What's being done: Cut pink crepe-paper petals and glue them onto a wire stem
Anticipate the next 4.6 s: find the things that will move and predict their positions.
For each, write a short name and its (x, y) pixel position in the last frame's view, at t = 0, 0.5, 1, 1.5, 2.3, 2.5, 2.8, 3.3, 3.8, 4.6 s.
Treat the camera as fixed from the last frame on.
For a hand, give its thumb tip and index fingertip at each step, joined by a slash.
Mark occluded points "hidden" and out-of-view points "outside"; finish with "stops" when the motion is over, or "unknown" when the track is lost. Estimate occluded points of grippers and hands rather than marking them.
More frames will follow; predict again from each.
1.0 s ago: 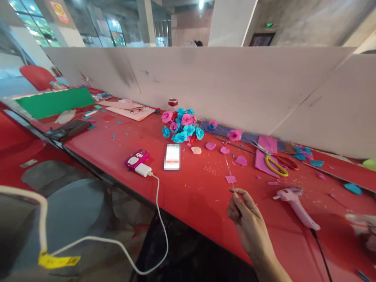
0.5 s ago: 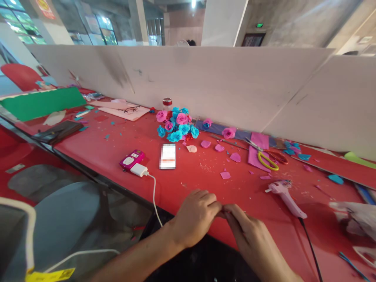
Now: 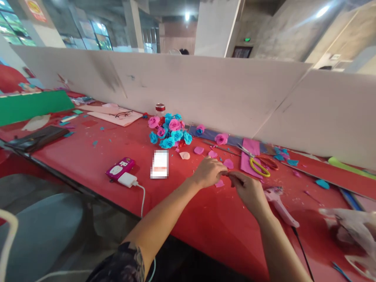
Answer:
thin wire stem: hidden hidden (216, 170) (216, 158) (212, 157) (212, 156) (210, 159) (214, 159) (215, 160) (206, 178)
left hand: (224, 173)/(226, 177) (215, 172)/(217, 176) (211, 166)/(212, 171) (221, 165)/(221, 167) (217, 163)/(214, 163) (216, 163)/(213, 163) (213, 161)/(210, 160) (216, 165)/(214, 163) (220, 171)/(216, 167) (203, 159)/(202, 155)
right hand: (232, 177)/(226, 176) (224, 178)/(219, 178) (227, 180)/(223, 180) (222, 173)/(219, 176) (219, 174)/(213, 175) (218, 175)/(213, 176) (216, 176)/(211, 179) (217, 176)/(214, 179) (215, 179)/(216, 181) (208, 198)/(211, 196)

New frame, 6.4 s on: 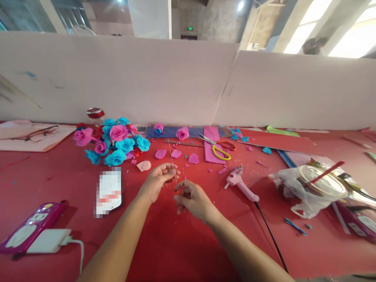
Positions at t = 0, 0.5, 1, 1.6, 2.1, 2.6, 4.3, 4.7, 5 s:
thin wire stem: (173, 165) (162, 167) (176, 185) (162, 177) (169, 177) (178, 176) stops
small pink crepe-paper square: (186, 185) (186, 185) (186, 185) (186, 185) (186, 175) (190, 186) stops
pink hot glue gun: (240, 183) (240, 183) (240, 183) (240, 183) (240, 183) (239, 182) (207, 189) stops
left hand: (177, 170)/(175, 168) (161, 163)/(160, 159) (183, 177)/(186, 179) (172, 171)/(174, 172) (186, 174)/(181, 175) (188, 183)/(185, 184) (184, 186)/(184, 186) stops
right hand: (176, 198)/(176, 192) (184, 188)/(186, 195) (196, 161)/(197, 159) (190, 177)/(189, 174) (192, 172)/(191, 172) (243, 193)/(242, 182) (204, 196)/(213, 206) (204, 194)/(215, 207) (205, 193)/(216, 205)

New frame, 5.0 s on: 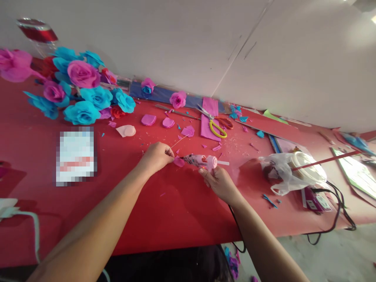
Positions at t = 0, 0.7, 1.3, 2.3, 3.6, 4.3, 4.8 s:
thin wire stem: (170, 149) (169, 149) (177, 149) (171, 167) (172, 163) (165, 158) (154, 155)
small pink crepe-paper square: (179, 162) (178, 162) (180, 162) (186, 148) (186, 149) (185, 154) (173, 151)
pink hot glue gun: (203, 163) (216, 161) (228, 160) (213, 143) (209, 148) (207, 146) (205, 151)
left hand: (173, 159)/(173, 160) (173, 159)/(173, 159) (179, 159)/(177, 157) (190, 152)/(181, 149) (193, 151)/(185, 150) (187, 152)/(180, 151) (173, 147)/(168, 151)

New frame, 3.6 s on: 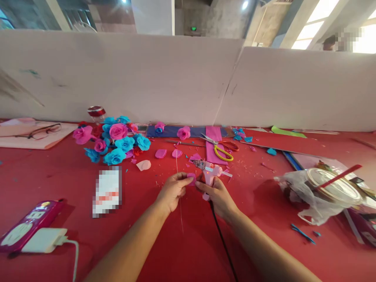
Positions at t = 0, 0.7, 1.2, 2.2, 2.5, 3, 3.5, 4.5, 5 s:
thin wire stem: (179, 192) (173, 188) (165, 185) stops
small pink crepe-paper square: (191, 178) (191, 183) (181, 180) stops
pink hot glue gun: (209, 175) (208, 173) (208, 178) (203, 182) (208, 178) (202, 183) (203, 183) stops
left hand: (196, 179)/(190, 178) (192, 180)/(186, 180) (181, 176)/(177, 180) (181, 178)/(179, 181) (180, 180)/(178, 181) stops
right hand: (195, 184)/(197, 182) (198, 182)/(200, 182) (203, 178)/(206, 193) (197, 186)/(206, 197) (201, 181)/(211, 193) (196, 187)/(198, 194) (196, 187)/(198, 193) (198, 186)/(194, 182) (198, 185)/(195, 181)

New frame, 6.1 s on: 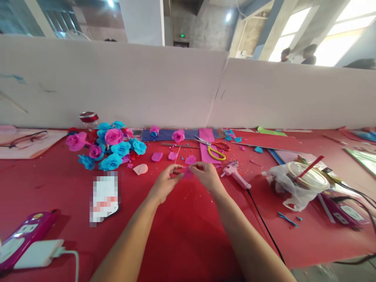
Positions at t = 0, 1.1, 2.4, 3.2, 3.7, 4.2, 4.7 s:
thin wire stem: (173, 174) (191, 180) (179, 209) (183, 185) hidden hidden hidden
small pink crepe-paper square: (187, 171) (203, 164) (196, 173) (192, 174) stops
left hand: (186, 172)/(184, 170) (196, 178)/(197, 169) (189, 176)/(191, 176) (190, 174)/(188, 177) (189, 173)/(189, 176) (191, 177)/(191, 178) (191, 178)/(189, 178)
right hand: (190, 167)/(188, 170) (209, 158)/(207, 162) (196, 168)/(196, 168) (194, 170)/(194, 169) (193, 172)/(194, 176) (193, 175)/(194, 177) (191, 174)/(192, 178)

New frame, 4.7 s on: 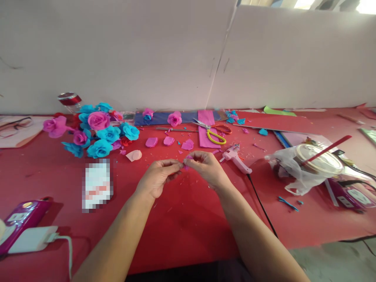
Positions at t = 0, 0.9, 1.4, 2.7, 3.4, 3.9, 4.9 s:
right hand: (185, 160)/(186, 165) (185, 162)/(184, 166) (185, 159)/(182, 163) (183, 161)/(182, 167) (183, 161)/(182, 167) (183, 163)/(182, 168) (178, 166)/(181, 167)

